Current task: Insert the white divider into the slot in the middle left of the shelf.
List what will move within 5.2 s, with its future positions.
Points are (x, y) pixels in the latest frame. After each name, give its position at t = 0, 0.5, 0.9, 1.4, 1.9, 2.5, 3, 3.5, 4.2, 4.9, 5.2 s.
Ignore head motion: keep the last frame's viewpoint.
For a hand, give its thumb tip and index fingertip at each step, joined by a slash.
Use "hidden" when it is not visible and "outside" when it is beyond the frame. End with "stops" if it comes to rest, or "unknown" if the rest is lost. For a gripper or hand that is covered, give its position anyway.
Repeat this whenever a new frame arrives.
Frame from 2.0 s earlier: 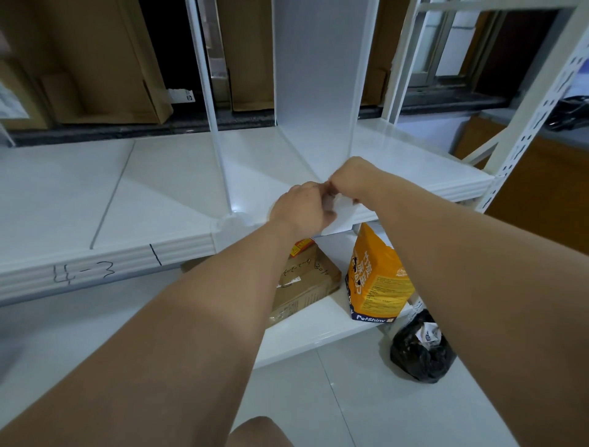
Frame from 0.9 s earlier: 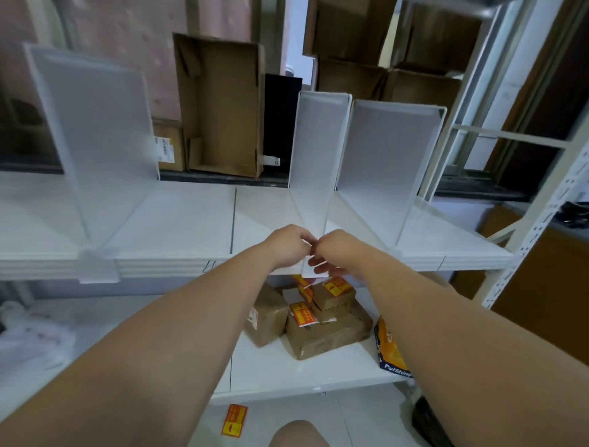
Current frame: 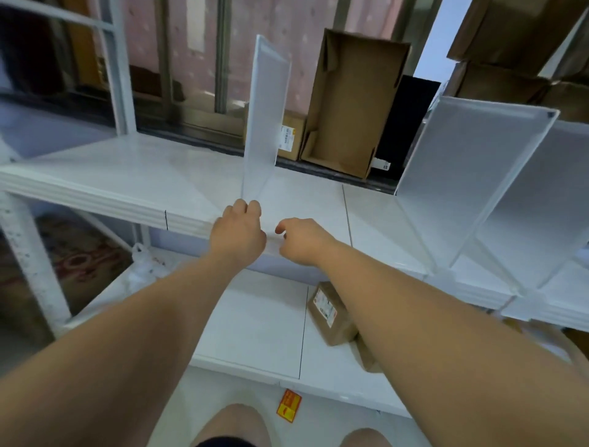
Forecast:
white shelf divider: (264, 120) (264, 125) (263, 137) (263, 128) (263, 127) (262, 125) (259, 130) (238, 121) (239, 130) (234, 137) (217, 131)
left hand: (250, 229)/(251, 213) (233, 249)/(230, 215) (241, 247)/(226, 219) (241, 255)/(224, 219) (255, 239)/(226, 221) (249, 242)/(226, 218) (244, 244)/(225, 214) (205, 252)/(198, 209) (165, 221)/(165, 189) stops
right hand: (288, 243)/(278, 230) (256, 249)/(256, 219) (256, 260)/(258, 227) (242, 248)/(257, 211) (252, 231)/(253, 217) (249, 229)/(258, 227) (246, 226)/(253, 226) (220, 229)/(227, 220) (217, 242)/(219, 203) (206, 239)/(216, 200) (190, 240)/(201, 197)

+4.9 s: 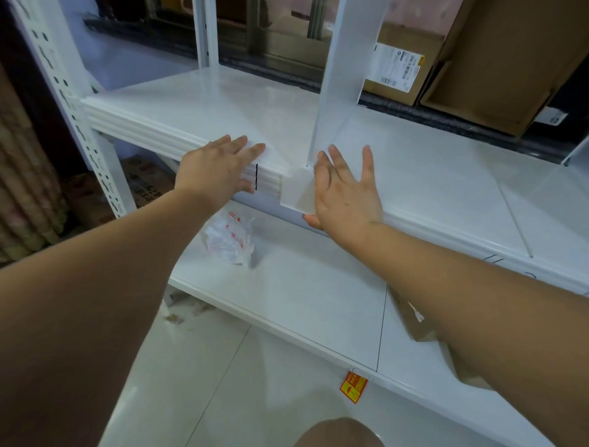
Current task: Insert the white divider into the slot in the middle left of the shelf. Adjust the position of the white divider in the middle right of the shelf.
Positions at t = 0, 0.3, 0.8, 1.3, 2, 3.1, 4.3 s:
white shelf divider: (346, 65) (323, 56) (317, 52) (318, 49) (317, 53) stops
white shelf divider: (581, 159) (581, 159) (581, 159) (581, 159) (581, 159) (581, 159) outside
left hand: (255, 180)/(260, 135) (256, 184)/(260, 136) (276, 193)/(259, 136) (293, 191)/(254, 138) (293, 190)/(259, 138) (417, 165)/(430, 170) (543, 305)/(569, 229)
right hand: (304, 208)/(320, 155) (282, 207)/(299, 149) (283, 210)/(290, 151) (286, 200)/(290, 154) (288, 201)/(287, 163) (446, 218)/(423, 190) outside

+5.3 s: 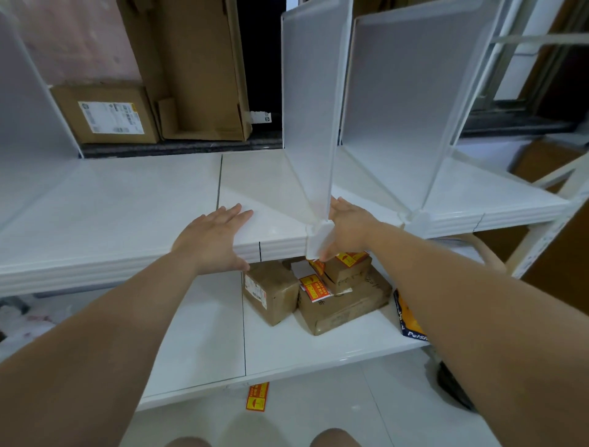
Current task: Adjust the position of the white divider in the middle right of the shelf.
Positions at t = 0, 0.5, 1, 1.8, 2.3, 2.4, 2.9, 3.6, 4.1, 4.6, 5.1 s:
white shelf divider: (313, 106) (313, 103) (312, 103) (280, 105) (281, 112) (281, 117) (282, 128) (267, 126) (268, 126) (265, 114) (268, 117)
left hand: (250, 265)/(249, 206) (252, 263)/(250, 205) (260, 262)/(255, 203) (261, 261)/(255, 204) (262, 261)/(255, 205) (262, 260)/(256, 205) (263, 258)/(256, 205) (263, 258)/(255, 205) (270, 248)/(254, 205) (269, 250)/(247, 207) (322, 262)/(329, 246)
right hand: (319, 261)/(313, 208) (319, 259)/(317, 204) (312, 255)/(308, 206) (287, 262)/(277, 205) (310, 266)/(304, 225) (311, 266)/(307, 227) (306, 278)/(305, 226) (278, 259)/(278, 210) (289, 277)/(291, 228) (277, 260)/(279, 211) (364, 216)/(369, 211)

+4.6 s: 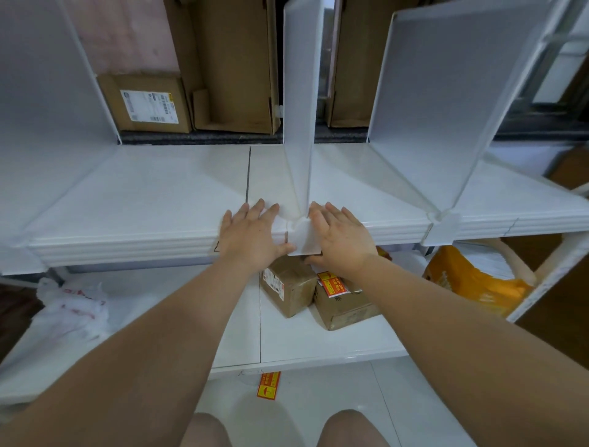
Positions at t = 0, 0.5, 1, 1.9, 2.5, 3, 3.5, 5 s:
white shelf divider: (449, 101) (449, 101) (449, 101) (456, 108) (484, 101) (481, 104) (492, 99) (501, 100)
left hand: (296, 241)/(277, 198) (350, 254)/(358, 239) (395, 238)/(396, 193) (391, 237)/(402, 197) stops
right hand: (303, 251)/(308, 203) (393, 213)/(398, 208) (416, 204)/(410, 225) (450, 196)/(434, 214) (465, 195)/(463, 223) (470, 192)/(461, 223) (478, 191)/(466, 225) (484, 192)/(472, 225)

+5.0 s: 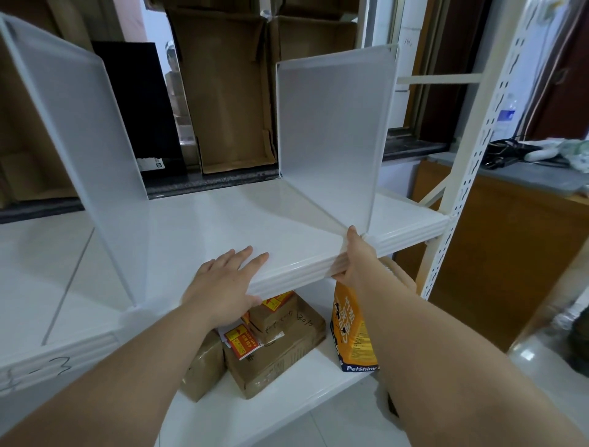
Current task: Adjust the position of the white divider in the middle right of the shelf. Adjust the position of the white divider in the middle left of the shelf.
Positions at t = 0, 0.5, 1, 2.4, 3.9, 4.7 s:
left hand: (264, 291)/(266, 244) (264, 290)/(267, 243) (264, 288)/(267, 242) (265, 290)/(267, 242) (263, 289)/(266, 243) (224, 287)/(231, 271)
right hand: (346, 221)/(350, 252) (358, 215)/(360, 217) (357, 227)/(364, 227) (355, 223)/(363, 217) (352, 225)/(363, 220) (258, 235)/(270, 212)

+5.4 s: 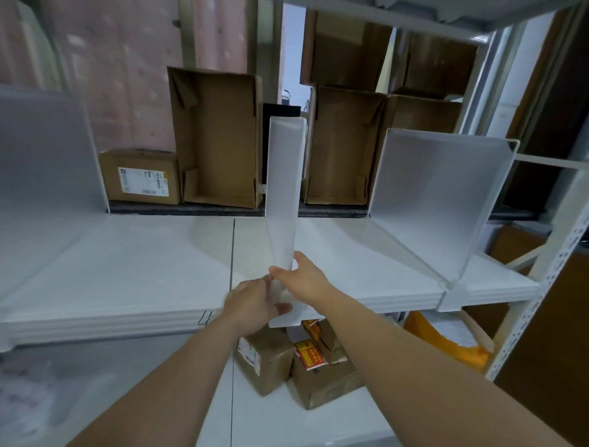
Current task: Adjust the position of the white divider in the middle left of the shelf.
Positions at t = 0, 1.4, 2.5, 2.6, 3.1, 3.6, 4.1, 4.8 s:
white shelf divider: (44, 180) (44, 180) (44, 180) (44, 180) (44, 180) (31, 174) (34, 164) (30, 166)
left hand: (290, 301)/(275, 278) (275, 303)/(280, 273) (181, 315)/(200, 301) (146, 311)/(165, 291) (23, 329)/(28, 292) outside outside outside
right hand: (269, 266)/(286, 251) (275, 285)/(285, 281) (202, 311)/(191, 313) (177, 308)/(165, 312) (51, 327)/(48, 316) (45, 331)/(41, 295) (43, 331)/(30, 293) (43, 330)/(32, 293)

